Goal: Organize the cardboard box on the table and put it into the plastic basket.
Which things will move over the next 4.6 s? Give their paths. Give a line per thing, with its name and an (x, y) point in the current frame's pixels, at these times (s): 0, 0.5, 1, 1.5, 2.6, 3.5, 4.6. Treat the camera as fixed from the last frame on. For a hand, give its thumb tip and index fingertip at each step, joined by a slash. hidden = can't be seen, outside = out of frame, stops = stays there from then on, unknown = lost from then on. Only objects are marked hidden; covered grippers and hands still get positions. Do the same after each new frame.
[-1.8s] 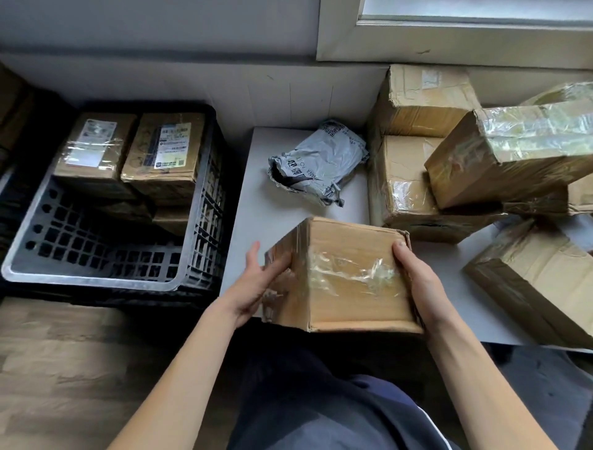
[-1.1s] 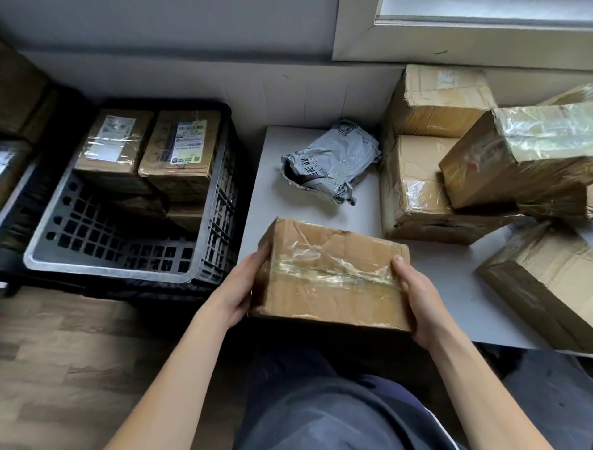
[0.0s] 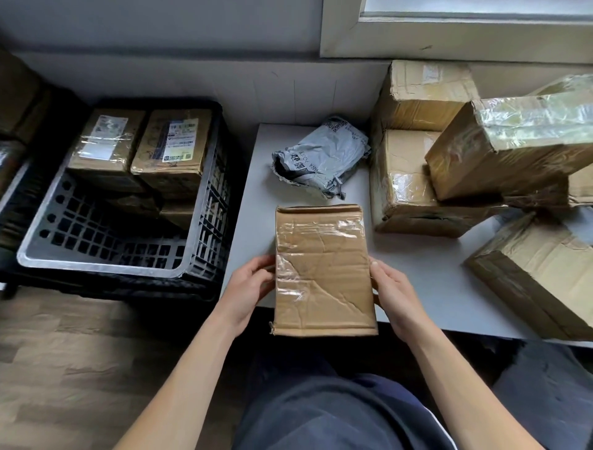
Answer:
cardboard box with label marked 69: (323, 271) (321, 242) (315, 232) (322, 229) (327, 248) (316, 257) (316, 255)
left hand: (269, 280)/(281, 261) (265, 241)/(285, 236) (259, 247)/(269, 242) (266, 189)/(287, 203) (372, 221)/(376, 212) (287, 249)/(273, 268) (272, 199)/(275, 213)
right hand: (372, 260)/(350, 256) (370, 245)/(358, 226) (362, 262)/(350, 253) (363, 206)/(348, 210) (259, 302)/(260, 287) (346, 241)/(366, 269) (345, 202)/(338, 193)

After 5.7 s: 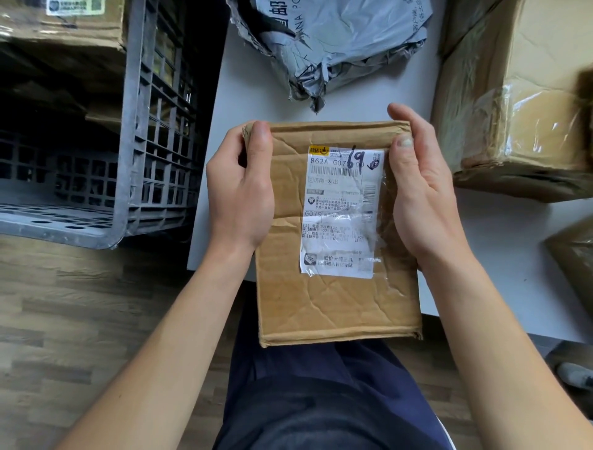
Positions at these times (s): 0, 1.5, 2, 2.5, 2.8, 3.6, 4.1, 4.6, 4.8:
cardboard box with label marked 69: (335, 232) (307, 170) (28, 37) (27, 134) (37, 123) (74, 162) (96, 170) (87, 167) (80, 163)
left hand: (261, 127)/(269, 158) (184, 117)/(218, 188) outside outside outside (41, 123)/(52, 96) (51, 173)/(50, 106) (54, 178)/(54, 108) (87, 186)/(119, 146)
right hand: (400, 138)/(389, 112) (364, 144)/(352, 116) outside outside outside (23, 171)/(52, 163) (68, 196)/(98, 184) (51, 189)/(78, 194) (59, 194)/(90, 202)

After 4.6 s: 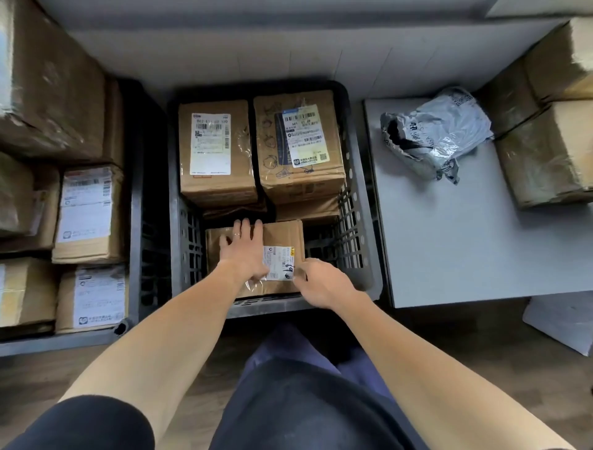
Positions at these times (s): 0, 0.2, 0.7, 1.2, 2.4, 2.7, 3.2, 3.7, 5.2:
left hand: (265, 269)/(256, 220) (304, 266)/(318, 234) (295, 273)/(301, 257) (293, 275)/(295, 262) (480, 222)/(478, 219) outside/(590, 219) outside outside outside
right hand: (295, 273)/(297, 274) (309, 274)/(314, 277) (318, 272)/(324, 278) (317, 269)/(325, 279) (490, 233)/(474, 219) outside outside outside outside

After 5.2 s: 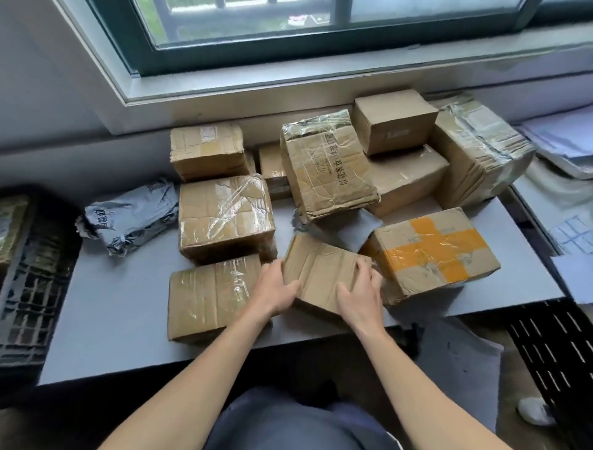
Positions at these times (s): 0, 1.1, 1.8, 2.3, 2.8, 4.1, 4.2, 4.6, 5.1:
small cardboard box with red-marked label: (394, 121) (394, 121) (399, 118) (329, 94) (106, 270) (123, 311) (125, 311) (126, 316) (122, 309)
left hand: (299, 279)/(282, 258) (385, 134)/(381, 143) (415, 96)/(388, 109) (283, 86)/(273, 81) (28, 280)/(25, 282) (53, 316)/(69, 309) (62, 318)/(70, 309) (53, 353)/(53, 326) (48, 331)/(63, 327)
right hand: (342, 282)/(360, 256) (404, 162)/(409, 147) (434, 112)/(436, 106) (378, 107)/(393, 90) (113, 280)/(136, 250) (129, 323)/(134, 303) (128, 323)/(132, 306) (140, 344)/(132, 329) (113, 317)/(114, 307)

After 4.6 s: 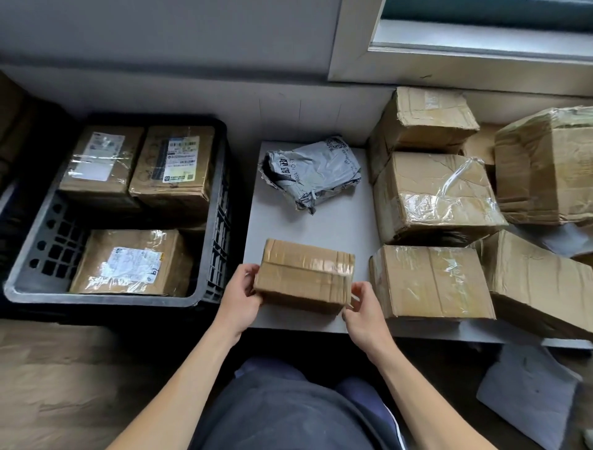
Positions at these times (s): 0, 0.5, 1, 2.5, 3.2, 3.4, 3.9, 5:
small cardboard box with red-marked label: (305, 276) (303, 269) (302, 269) (289, 262) (309, 260) (307, 263) (297, 276) (298, 277)
left hand: (260, 299)/(265, 273) (252, 276)/(260, 274) (256, 255)/(273, 260) (259, 257)/(256, 249) (264, 269)/(277, 263) (261, 263)/(273, 259) (278, 275)/(274, 274) (278, 266)/(271, 253)
right hand: (347, 310)/(343, 294) (342, 279)/(342, 269) (329, 294)/(323, 271) (336, 282)/(334, 269) (340, 279)/(329, 270) (335, 272)/(328, 257) (328, 285)/(324, 272) (330, 277)/(331, 268)

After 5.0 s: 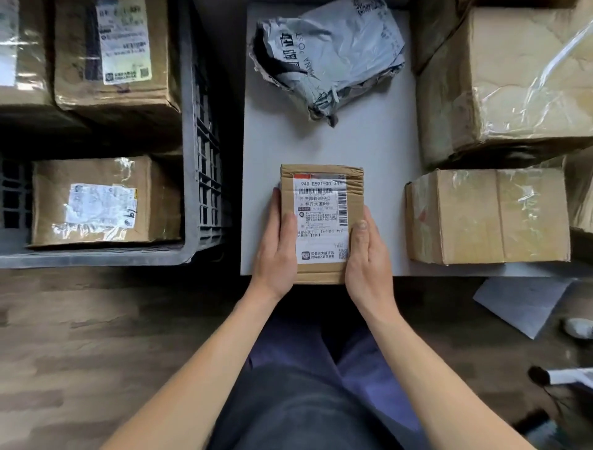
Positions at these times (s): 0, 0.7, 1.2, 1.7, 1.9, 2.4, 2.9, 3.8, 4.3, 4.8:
small cardboard box with red-marked label: (322, 224) (322, 224) (322, 223) (324, 222) (323, 221) (324, 225) (236, 185) (140, 186) (133, 186) (133, 192)
left hand: (291, 208)/(279, 186) (289, 214)/(287, 195) (288, 211)/(285, 194) (288, 214)/(284, 191) (291, 212)/(287, 192) (299, 200)/(294, 195) (204, 178)/(176, 156) (113, 163)/(147, 175) (107, 148)/(149, 176) (103, 153)/(150, 169)
right hand: (362, 219)/(359, 202) (364, 222)/(350, 210) (365, 221)/(350, 207) (364, 222)/(350, 206) (362, 220)/(348, 203) (347, 209)/(356, 211) (257, 150)/(280, 157) (130, 186)/(143, 156) (125, 194)/(136, 161) (121, 190)/(132, 158)

